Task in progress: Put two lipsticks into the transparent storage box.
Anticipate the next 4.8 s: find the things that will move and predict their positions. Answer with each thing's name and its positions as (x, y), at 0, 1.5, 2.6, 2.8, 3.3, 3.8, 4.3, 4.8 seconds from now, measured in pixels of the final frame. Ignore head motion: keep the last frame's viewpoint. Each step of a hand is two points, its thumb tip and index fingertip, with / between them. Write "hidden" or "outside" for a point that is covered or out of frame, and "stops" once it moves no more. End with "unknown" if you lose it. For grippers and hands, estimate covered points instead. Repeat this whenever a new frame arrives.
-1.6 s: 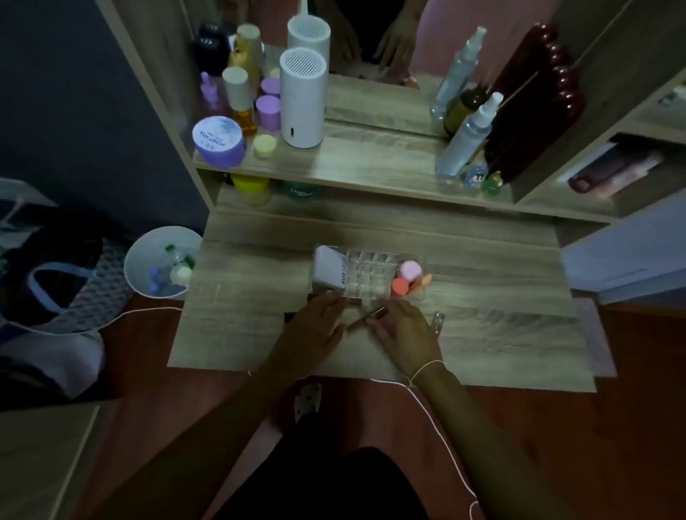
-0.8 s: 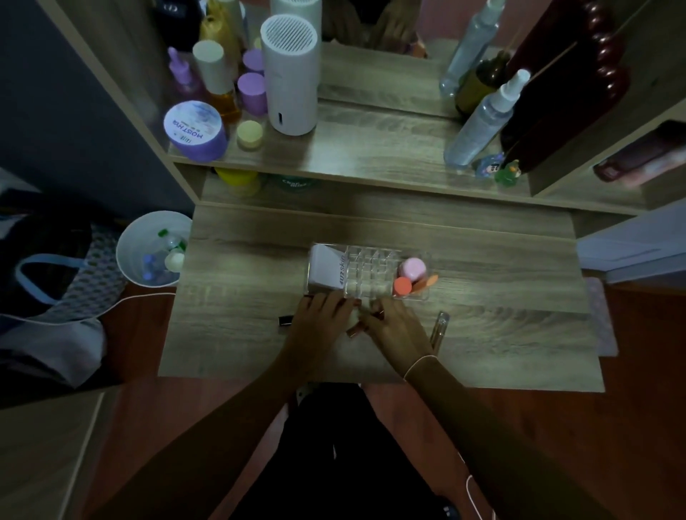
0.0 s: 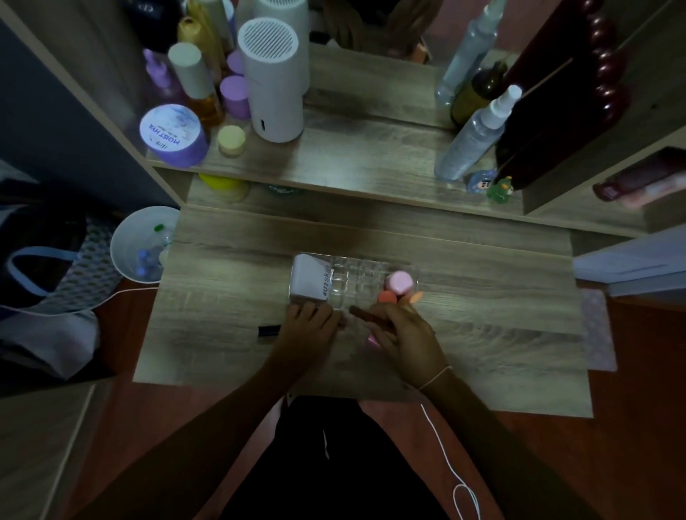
dark red lipstick: (339, 325) (332, 251) (332, 274) (328, 270) (331, 269) (337, 267) (344, 251) (340, 258)
slim brown lipstick: (369, 316) (362, 269) (361, 261) stops
left hand: (327, 343)/(328, 320) (340, 243)/(341, 229) (324, 249)/(326, 246) (321, 247)/(317, 241) (334, 267)/(332, 249) (347, 264)/(344, 257) (347, 265)/(340, 249) (343, 268)/(338, 254)
right hand: (369, 325)/(366, 312) (364, 273)/(362, 265) (363, 272)/(363, 250) (369, 273)/(370, 244) (366, 268)/(367, 245) (369, 272)/(367, 249) (367, 272)/(366, 247) (374, 271)/(372, 242)

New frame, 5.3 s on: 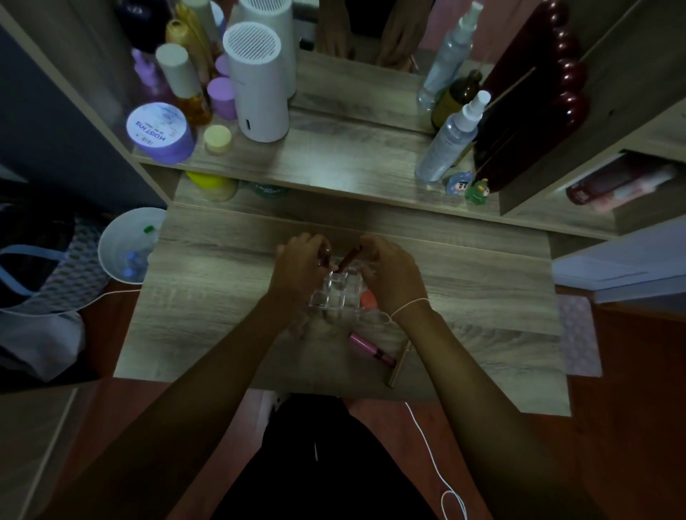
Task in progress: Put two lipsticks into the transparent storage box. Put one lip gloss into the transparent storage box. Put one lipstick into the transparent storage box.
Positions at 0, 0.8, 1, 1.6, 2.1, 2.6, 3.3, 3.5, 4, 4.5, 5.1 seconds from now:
pink lip gloss: (372, 350) (379, 353) (380, 352) (358, 282) (323, 264) (322, 272) stops
rose-gold lip gloss with silver cap: (399, 365) (404, 356) (406, 355) (433, 272) (378, 252) (367, 256) (362, 260) stops
black lipstick: (263, 325) (263, 325) (263, 325) (263, 325) (263, 325) (263, 325) (263, 325) (263, 325) (252, 330) (296, 329) (344, 281)
left hand: (331, 266)/(327, 251) (369, 359)/(379, 340) (370, 355)/(373, 344) (359, 293)/(369, 264) (327, 272)/(324, 248) (328, 277)/(327, 267) (308, 273)/(307, 264) (252, 297)/(252, 283) (231, 331)/(220, 310) stops
right hand: (363, 267)/(361, 240) (397, 340)/(414, 317) (402, 339)/(415, 320) (440, 261)/(455, 247) (376, 252)/(384, 236) (362, 262)/(364, 246) (371, 264)/(379, 239) (333, 289)/(331, 274) (261, 330)/(252, 310) (294, 337)/(289, 322) (341, 294)/(341, 281)

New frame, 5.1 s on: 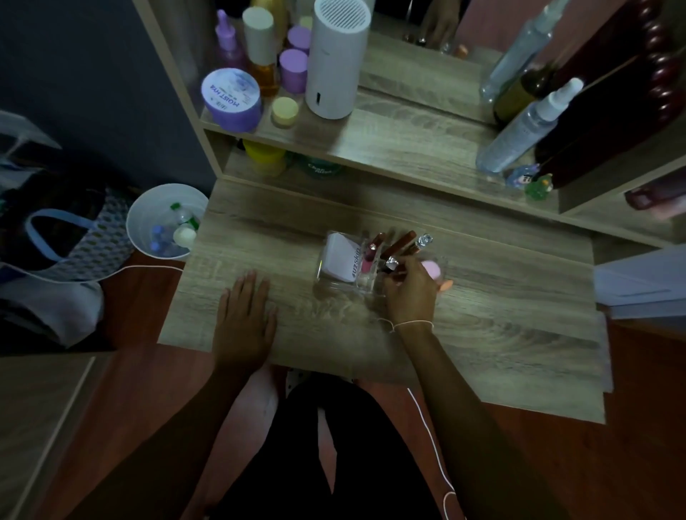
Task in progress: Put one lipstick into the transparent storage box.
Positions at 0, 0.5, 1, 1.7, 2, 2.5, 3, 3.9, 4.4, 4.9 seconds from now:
left hand: (273, 310)/(263, 284) (273, 310)/(263, 283) (273, 311)/(263, 286) (294, 287)/(288, 270) (377, 247)/(361, 236) (377, 273)/(367, 260) (376, 267)/(362, 244) (378, 259)/(386, 232) (378, 261)/(381, 238) (331, 286)/(317, 247)
right hand: (389, 280)/(390, 267) (389, 279)/(390, 265) (389, 274)/(389, 262) (422, 246)/(429, 233) (415, 238)/(427, 225) (396, 238)/(395, 230) (390, 244)/(392, 231) (414, 249)/(418, 241) (416, 250)/(419, 237) (459, 314)/(471, 289)

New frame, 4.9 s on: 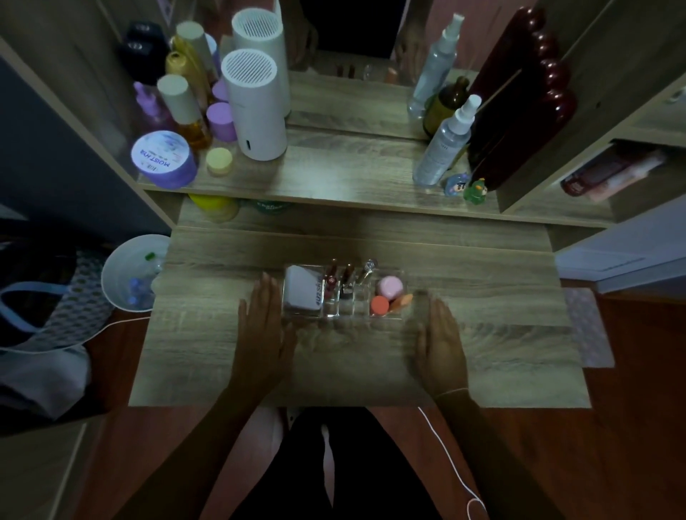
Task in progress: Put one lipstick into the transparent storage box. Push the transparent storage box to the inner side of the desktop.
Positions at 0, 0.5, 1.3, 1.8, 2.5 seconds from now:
transparent storage box: (346, 293) (346, 293) (363, 289) (418, 287) (480, 276)
left hand: (292, 320)/(274, 283) (298, 339)/(280, 305) (324, 336)/(300, 298) (384, 334)/(356, 299) (431, 305)/(424, 282)
right hand: (423, 325)/(433, 297) (390, 339)/(408, 310) (400, 337)/(422, 308) (454, 335)/(472, 306) (517, 309)/(532, 291)

